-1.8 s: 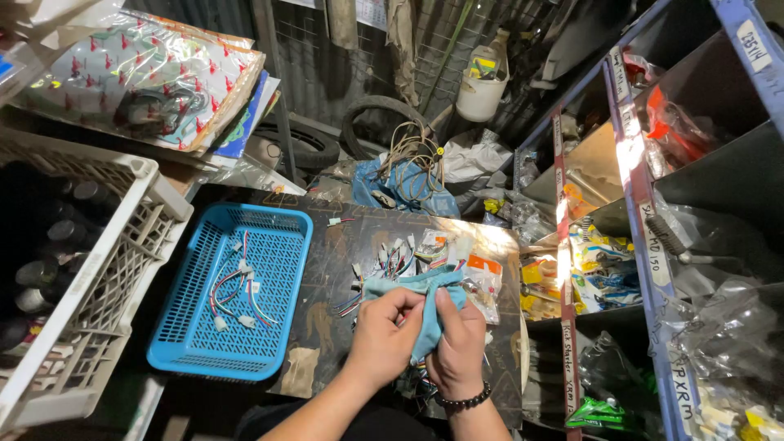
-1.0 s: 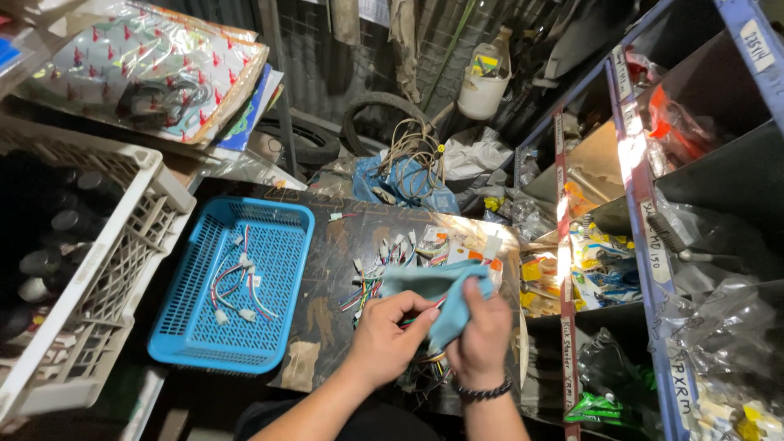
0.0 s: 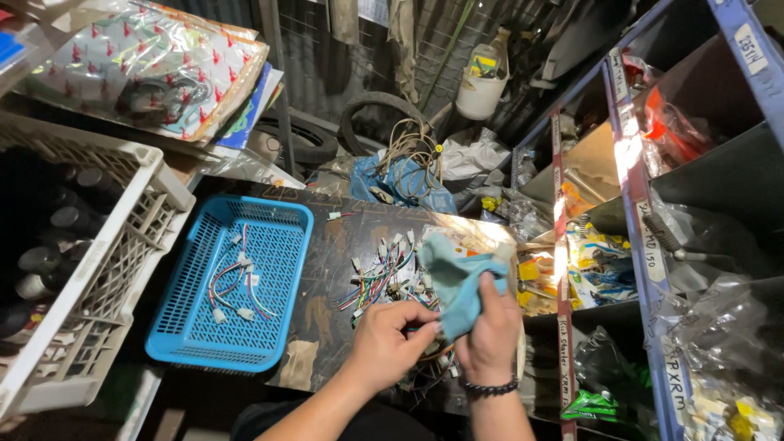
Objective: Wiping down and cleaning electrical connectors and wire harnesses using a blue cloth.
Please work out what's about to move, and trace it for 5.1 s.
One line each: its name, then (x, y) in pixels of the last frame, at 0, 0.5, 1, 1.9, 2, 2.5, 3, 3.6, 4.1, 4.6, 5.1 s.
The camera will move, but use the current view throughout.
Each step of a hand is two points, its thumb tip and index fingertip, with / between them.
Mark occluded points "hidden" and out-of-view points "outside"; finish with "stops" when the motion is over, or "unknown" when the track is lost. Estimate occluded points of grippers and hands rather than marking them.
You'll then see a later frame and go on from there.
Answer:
light blue cloth: (463, 282) (474, 282) (452, 295) (459, 294) (434, 299) (463, 286) (463, 282) (490, 253) (485, 270) (441, 287) (427, 289)
multicolored wire harness with white connector: (440, 326) (447, 328) (438, 331) (420, 331) (414, 329) (427, 327) (439, 313) (446, 291) (439, 295) (406, 315) (399, 311)
left hand: (432, 328)/(432, 325) (437, 335)/(434, 329) (435, 335)/(437, 333) (427, 333)/(429, 332) (424, 325)/(427, 324) (429, 331)/(433, 328) (434, 319)/(433, 322) (424, 311)/(426, 318) (417, 307)/(418, 312) (421, 313)/(420, 319) (411, 311)/(415, 304)
right hand: (489, 278)/(477, 272) (499, 282)/(490, 280) (478, 292)/(464, 290) (484, 291)/(468, 286) (461, 302)/(444, 308) (491, 281)/(489, 258) (494, 274)/(478, 269) (516, 242)/(501, 240) (519, 264)/(506, 255) (476, 279)/(460, 272) (430, 296)/(420, 295)

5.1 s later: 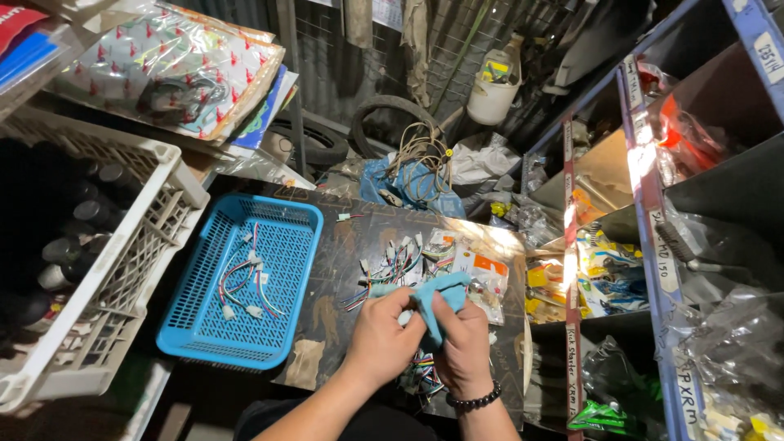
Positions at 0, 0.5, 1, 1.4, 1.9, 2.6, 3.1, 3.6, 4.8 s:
light blue cloth: (435, 294) (458, 281) (489, 260) (441, 292) (480, 262) (508, 280) (482, 276) (456, 286) (441, 303)
multicolored wire harness with white connector: (407, 316) (420, 318) (449, 308) (419, 307) (448, 302) (441, 294) (430, 292) (420, 291) (423, 268)
left hand: (418, 316)/(423, 309) (437, 313)/(436, 319) (434, 321)/(432, 329) (435, 305)/(436, 307) (436, 317)/(433, 327) (422, 307)/(432, 288) (425, 303)/(431, 288) (427, 298)/(427, 289) (420, 289)/(421, 272)
right hand: (438, 301)/(428, 301) (473, 273)/(465, 272) (517, 253)/(505, 250) (452, 289)/(443, 291) (499, 256)/(493, 250) (531, 269)/(517, 270) (490, 281)/(487, 280) (450, 299)/(448, 298) (462, 290)/(443, 297)

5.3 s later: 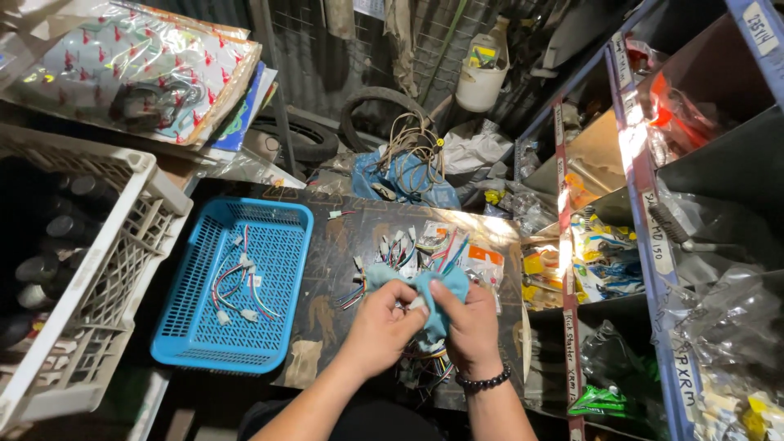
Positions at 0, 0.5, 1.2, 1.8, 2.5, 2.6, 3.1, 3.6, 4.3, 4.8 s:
light blue cloth: (426, 288) (432, 284) (428, 294) (440, 277) (448, 269) (453, 263) (445, 273) (436, 278) (416, 281) (424, 281)
right hand: (437, 289)/(431, 293) (440, 287)/(433, 288) (438, 290)/(431, 288) (454, 278)/(447, 274) (465, 256)/(457, 255) (469, 255)/(461, 255) (463, 263)/(453, 263) (450, 269)/(443, 263) (426, 278)/(420, 275) (433, 282)/(423, 282)

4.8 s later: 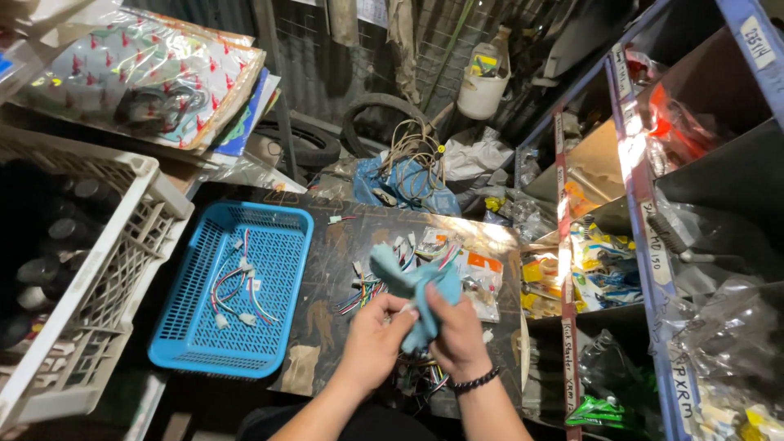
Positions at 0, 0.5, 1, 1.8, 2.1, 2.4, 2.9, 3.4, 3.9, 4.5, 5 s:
light blue cloth: (421, 289) (423, 288) (425, 283) (448, 268) (425, 296) (437, 288) (437, 287) (422, 294) (420, 296) (437, 288) (443, 274)
right hand: (430, 290)/(420, 290) (434, 294)/(427, 288) (432, 289)/(425, 282) (459, 263)/(452, 260) (432, 294)/(428, 294) (443, 288)/(439, 279) (443, 287)/(439, 275) (430, 296)/(420, 291) (427, 296)/(419, 293) (447, 278)/(439, 274) (455, 264)/(449, 258)

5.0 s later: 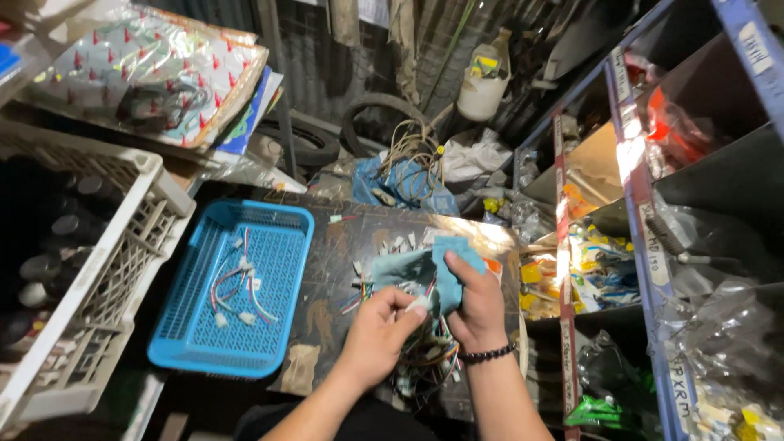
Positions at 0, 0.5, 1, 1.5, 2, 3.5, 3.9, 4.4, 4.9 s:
light blue cloth: (441, 269) (435, 270) (420, 280) (417, 276) (415, 276) (402, 295) stops
multicolored wire harness with white connector: (420, 303) (418, 303) (409, 306) (404, 303) (402, 299) (431, 251) (429, 254) (425, 243) (428, 246)
left hand: (418, 315)/(420, 312) (416, 316)/(415, 313) (414, 316)/(411, 316) (408, 311)/(406, 312) (405, 309)/(406, 311) (383, 299)/(399, 308) (393, 308)/(396, 311) (396, 322)/(392, 323) (394, 320)/(393, 319)
right hand: (452, 259)/(447, 254) (447, 265)/(441, 261) (430, 277)/(423, 270) (427, 271)/(420, 265) (428, 267)/(422, 262) (398, 299)/(399, 296) (403, 293)/(396, 298) (409, 292)/(403, 292) (405, 295)/(397, 289)

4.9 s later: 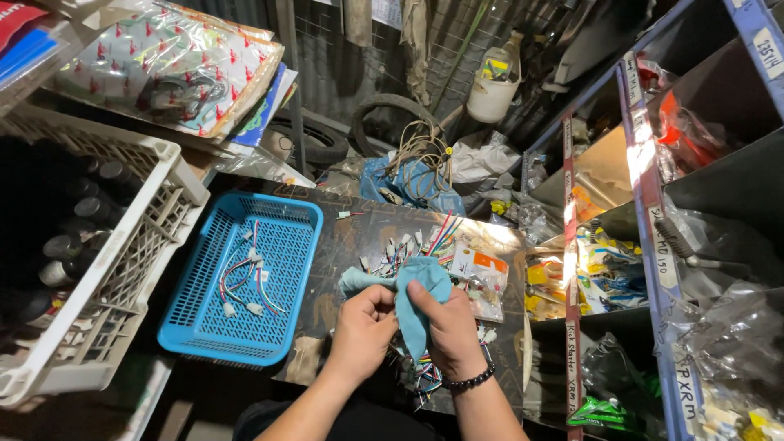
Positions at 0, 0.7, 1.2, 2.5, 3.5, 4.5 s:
light blue cloth: (410, 292) (415, 290) (417, 288) (415, 277) (435, 268) (430, 270)
multicolored wire harness with white connector: (439, 240) (446, 243) (442, 244) (448, 241) (415, 277) (417, 273)
left hand: (402, 314)/(401, 312) (404, 309)/(411, 303) (405, 307)/(410, 308) (405, 297)/(412, 291) (407, 295)/(407, 282) (410, 290)/(409, 276)
right hand: (415, 288)/(407, 283) (418, 292)/(413, 287) (424, 289)/(416, 287) (422, 279)/(415, 280) (450, 260)/(437, 263) (445, 257)/(431, 256)

